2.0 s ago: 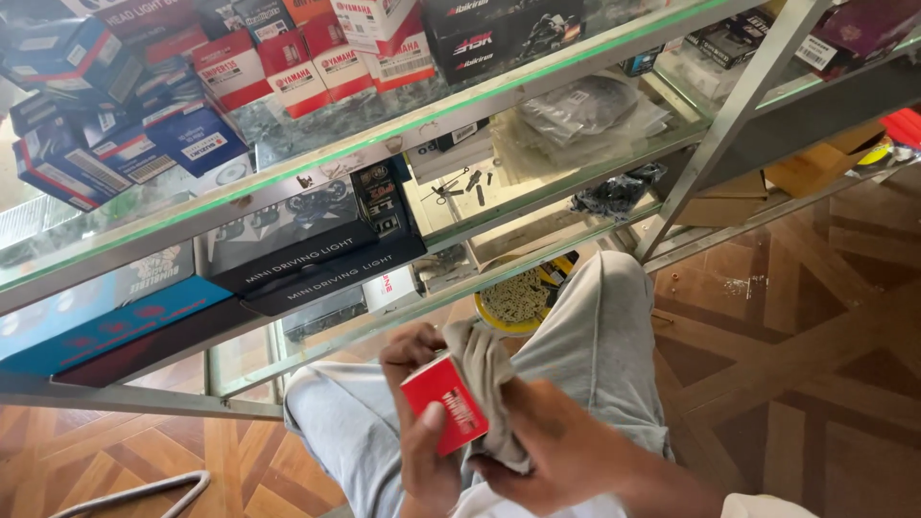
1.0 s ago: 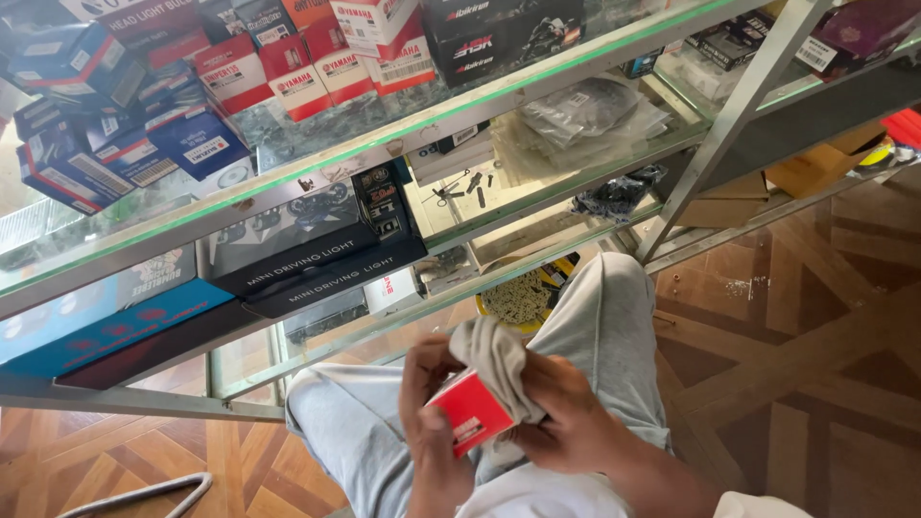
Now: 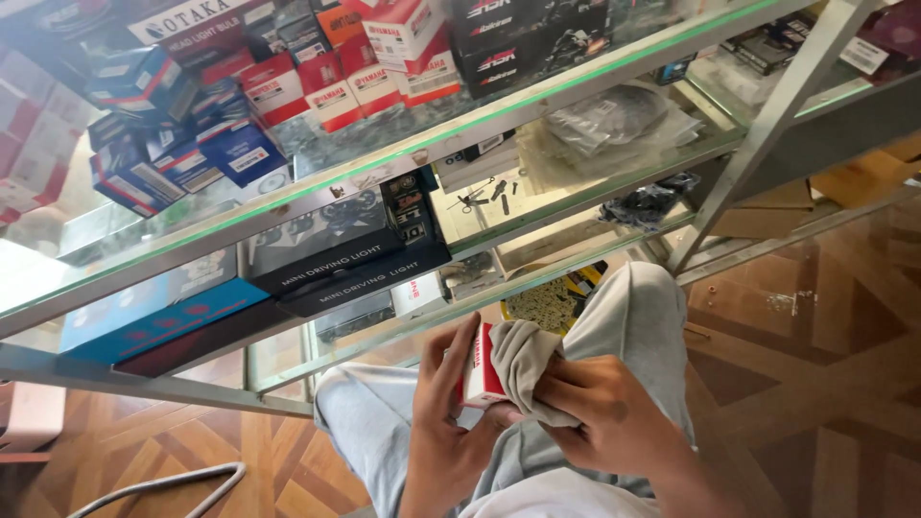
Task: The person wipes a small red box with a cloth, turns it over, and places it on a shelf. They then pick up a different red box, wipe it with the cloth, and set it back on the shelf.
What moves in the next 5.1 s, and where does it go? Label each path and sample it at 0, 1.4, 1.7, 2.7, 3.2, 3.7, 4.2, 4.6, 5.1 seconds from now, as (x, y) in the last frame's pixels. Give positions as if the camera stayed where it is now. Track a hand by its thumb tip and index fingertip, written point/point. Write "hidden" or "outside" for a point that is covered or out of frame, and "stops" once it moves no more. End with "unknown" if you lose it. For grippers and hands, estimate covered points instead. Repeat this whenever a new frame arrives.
grey cloth: (527, 368) (529, 371) (534, 363) (531, 351) (532, 353) (522, 357) (518, 368) (521, 356) (558, 349)
small red and white Yamaha box: (485, 366) (474, 379) (355, 353) hidden hidden hidden hidden hidden hidden
small red and white Yamaha box: (330, 94) (330, 94) (330, 94) (330, 94) (330, 94) (330, 94) (330, 94) (349, 98) (490, 347)
left hand: (529, 408)/(472, 314) (511, 419)/(465, 331) (379, 390)/(320, 331) unknown
right hand: (541, 417)/(521, 389) (535, 419)/(523, 388) (531, 410)/(527, 379) (544, 401)/(526, 361) (545, 401)/(526, 355) (536, 401)/(519, 360) (535, 411)/(518, 371) (522, 404)/(516, 367) (535, 417)/(540, 384)

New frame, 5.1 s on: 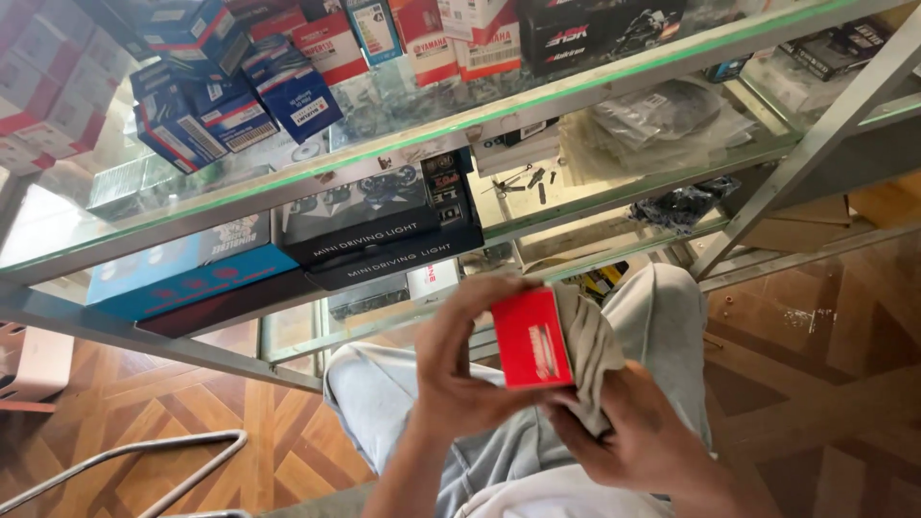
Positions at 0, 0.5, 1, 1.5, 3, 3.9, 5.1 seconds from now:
grey cloth: (589, 350) (579, 351) (591, 358) (565, 366) (578, 361) (552, 392) (540, 389)
small red and white Yamaha box: (531, 340) (532, 377) (534, 360) (508, 374) (541, 391) (501, 397) (483, 409)
left hand: (572, 397)/(528, 297) (573, 425)/(507, 318) (504, 399)/(484, 323) (513, 404)/(467, 334) (522, 419)/(495, 326) (559, 419)/(494, 367) (483, 424)/(481, 358)
right hand: (558, 415)/(568, 383) (537, 444)/(536, 411) (549, 428)/(561, 379) (541, 451)/(541, 385) (565, 440)/(561, 386) (548, 473)/(531, 400) (543, 462)/(523, 384)

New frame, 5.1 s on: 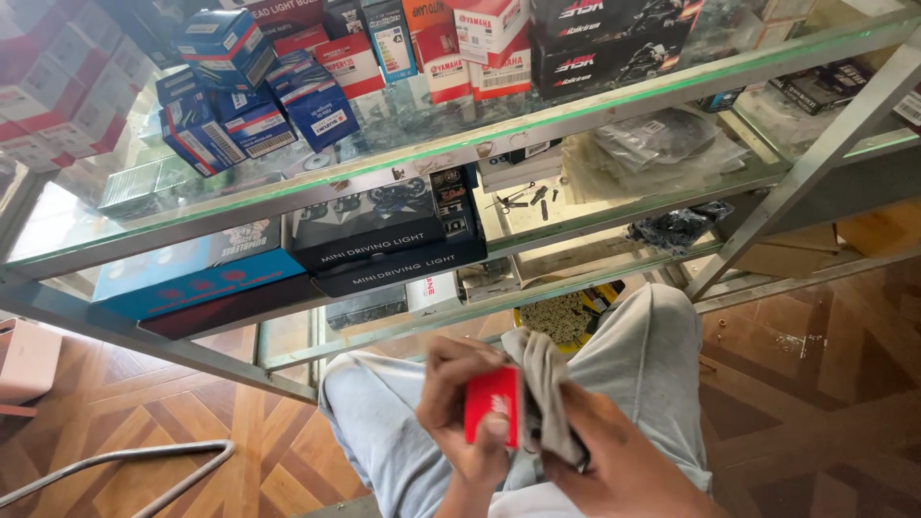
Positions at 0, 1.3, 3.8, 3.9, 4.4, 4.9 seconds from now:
grey cloth: (544, 391) (528, 392) (625, 352) (618, 354) (586, 364) (619, 302)
small red and white Yamaha box: (492, 406) (502, 425) hidden hidden hidden hidden
small red and white Yamaha box: (492, 29) (492, 29) (492, 29) (492, 29) (492, 29) (549, 231)
left hand: (493, 419)/(488, 358) (514, 375)/(523, 343) (178, 95)/(119, 68) (250, 68)/(188, 32) (510, 45)/outside (563, 268)/(517, 212)
right hand: (546, 464)/(528, 386) (536, 447)/(522, 413) (652, 310)/(635, 308) (649, 309)/(631, 308) (617, 330)/(596, 319) (605, 349)/(614, 302)

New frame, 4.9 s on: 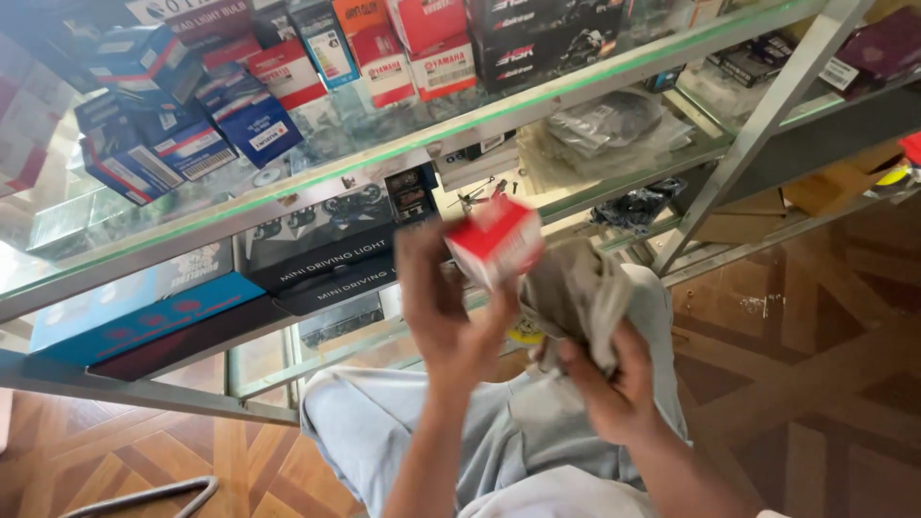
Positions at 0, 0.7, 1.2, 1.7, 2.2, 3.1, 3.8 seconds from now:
grey cloth: (576, 302) (529, 392) (512, 405) (547, 372) (542, 433) (536, 438) (557, 412)
small red and white Yamaha box: (495, 242) (483, 379) (446, 374) (528, 427) (473, 402) (468, 415) (506, 429)
left hand: (514, 278)/(461, 226) (517, 410)/(458, 355) (498, 414)/(448, 366) (535, 449)/(484, 401) (543, 440)/(471, 389) (539, 463)/(468, 401) (558, 451)/(486, 404)
right hand: (567, 350)/(571, 303) (529, 445)/(503, 385) (530, 475)/(492, 407) (536, 483)/(515, 399) (558, 478)/(537, 390) (562, 477)/(542, 389) (558, 476)/(540, 423)

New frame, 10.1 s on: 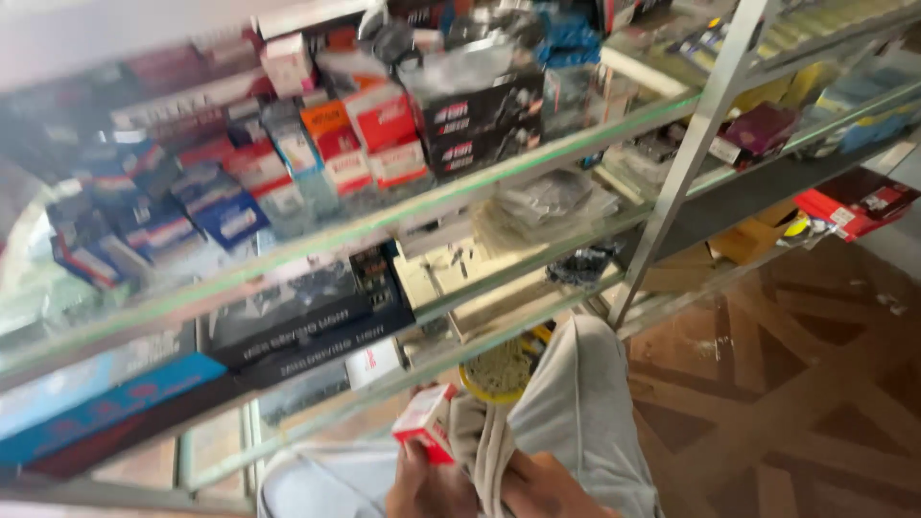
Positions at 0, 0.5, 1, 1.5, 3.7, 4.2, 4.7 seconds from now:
grey cloth: hidden (478, 456) (485, 426) (485, 425) hidden (469, 462) (489, 449)
small red and white Yamaha box: (427, 423) (426, 454) (439, 444) (445, 448) (454, 467) (401, 478) (447, 494)
left hand: (410, 452)/(406, 391) (407, 457)/(417, 409) (415, 467)/(408, 397) (463, 463)/(430, 406) (478, 485)/(434, 418) (398, 444)/(432, 451) (475, 512)/(440, 419)

